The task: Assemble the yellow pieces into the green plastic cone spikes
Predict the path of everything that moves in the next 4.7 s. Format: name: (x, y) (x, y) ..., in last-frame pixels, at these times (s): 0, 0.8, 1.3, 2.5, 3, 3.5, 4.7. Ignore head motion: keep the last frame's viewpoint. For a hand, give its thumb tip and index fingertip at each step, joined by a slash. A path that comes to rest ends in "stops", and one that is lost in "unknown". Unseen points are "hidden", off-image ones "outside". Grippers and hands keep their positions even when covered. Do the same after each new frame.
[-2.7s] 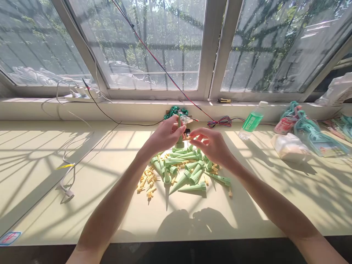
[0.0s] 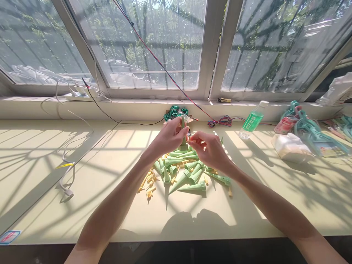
right hand: (188, 142)/(190, 146) (189, 143)/(191, 148) (189, 143)/(191, 148) (186, 143)/(190, 138) (188, 142)/(189, 141) stops

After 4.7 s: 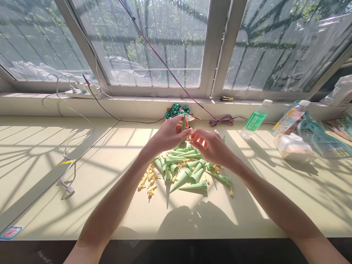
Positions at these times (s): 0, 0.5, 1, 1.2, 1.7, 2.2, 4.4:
right hand: (191, 142)/(191, 142) (190, 142)/(191, 142) (192, 142)/(193, 145) (191, 142)/(193, 146) (190, 143)/(192, 144) (189, 144)/(192, 145) (191, 142)/(196, 149)

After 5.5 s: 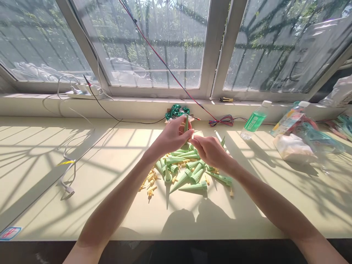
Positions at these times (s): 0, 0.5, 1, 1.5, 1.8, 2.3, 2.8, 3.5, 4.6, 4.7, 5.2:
green plastic cone spike: (186, 129) (184, 129) (186, 129) (185, 129) (185, 129) (187, 128) (188, 128) (188, 129) (190, 133) (189, 133) (194, 135)
left hand: (196, 131)/(192, 131) (194, 131)/(190, 130) (196, 133)/(192, 132) (194, 132)/(191, 131) (195, 133)/(191, 132) (199, 129)/(194, 131) (197, 124)/(192, 131) (197, 126)/(193, 133) (198, 130)/(191, 136) (198, 129)/(190, 137) (204, 130)/(198, 134)
right hand: (192, 141)/(199, 150) (190, 144)/(192, 145) (190, 142)/(198, 151) (190, 143)/(193, 147) (190, 143)/(194, 148) (192, 140)/(201, 150) (191, 138)/(200, 151) (189, 144)/(200, 152) (190, 139)/(201, 156) (190, 138)/(197, 155) (189, 140)/(188, 138)

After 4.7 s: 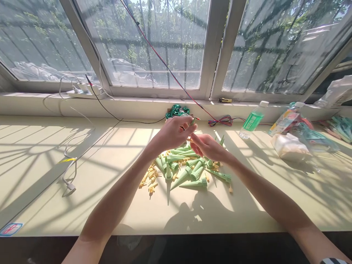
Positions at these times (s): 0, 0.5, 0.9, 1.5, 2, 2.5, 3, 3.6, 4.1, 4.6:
green plastic cone spike: (190, 130) (194, 131) (194, 133) (192, 139) (213, 134) (215, 145) (214, 150) (213, 148) stops
left hand: (198, 127)/(191, 134) (204, 127)/(198, 132) (204, 127)/(203, 126) (198, 125)/(198, 120) (199, 127)/(200, 126) (202, 132)/(201, 135) (203, 134)/(202, 136) (188, 119)/(186, 121) stops
right hand: (191, 136)/(197, 152) (189, 137)/(189, 136) (191, 136)/(188, 133) (190, 141)/(193, 142) (210, 133)/(214, 132) (215, 146)/(218, 145) (218, 148)/(217, 147) (201, 140)/(201, 137) (173, 171)/(169, 157) (168, 175)/(168, 171)

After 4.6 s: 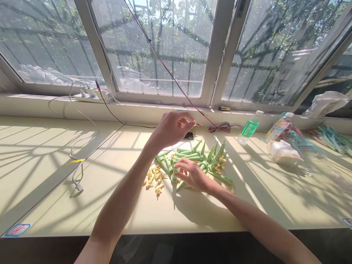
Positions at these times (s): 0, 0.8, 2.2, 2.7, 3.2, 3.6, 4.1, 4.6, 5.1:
green plastic cone spike: (174, 186) (189, 156) (184, 156) (184, 158) (185, 159) (186, 159) (186, 159) (183, 153) (180, 147)
left hand: (196, 123)/(194, 125) (192, 146)/(190, 149) (185, 158)/(185, 158) (187, 160)/(186, 160) (188, 161)/(186, 160) (188, 161)/(187, 161) (188, 162)/(187, 161) (187, 156)/(186, 155) (186, 151)/(186, 150)
right hand: (174, 176)/(174, 173) (191, 161)/(190, 159) (179, 183)/(178, 181) (181, 182)/(173, 176) (184, 180)/(173, 178) (185, 180)/(172, 182) (183, 181)/(172, 181) (186, 171)/(179, 172) (196, 157)/(191, 157)

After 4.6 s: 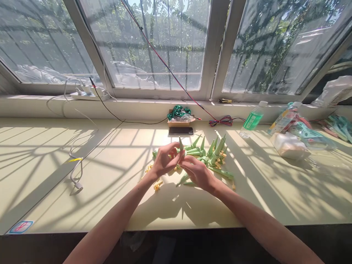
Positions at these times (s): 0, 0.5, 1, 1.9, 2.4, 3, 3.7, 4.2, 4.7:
left hand: (184, 152)/(184, 151) (183, 147)/(184, 146) (185, 149)/(184, 146) (185, 150)/(184, 148) (186, 151)/(185, 149) (186, 154)/(186, 152) (185, 154)/(187, 153) (186, 160)/(188, 155) (187, 162)/(188, 154)
right hand: (184, 168)/(177, 168) (194, 153)/(189, 153) (195, 152)/(191, 152) (194, 152)/(190, 151) (193, 152)/(190, 152) (192, 153)/(190, 154) (191, 154)/(190, 156) (192, 154)/(193, 162) (192, 153)/(196, 164)

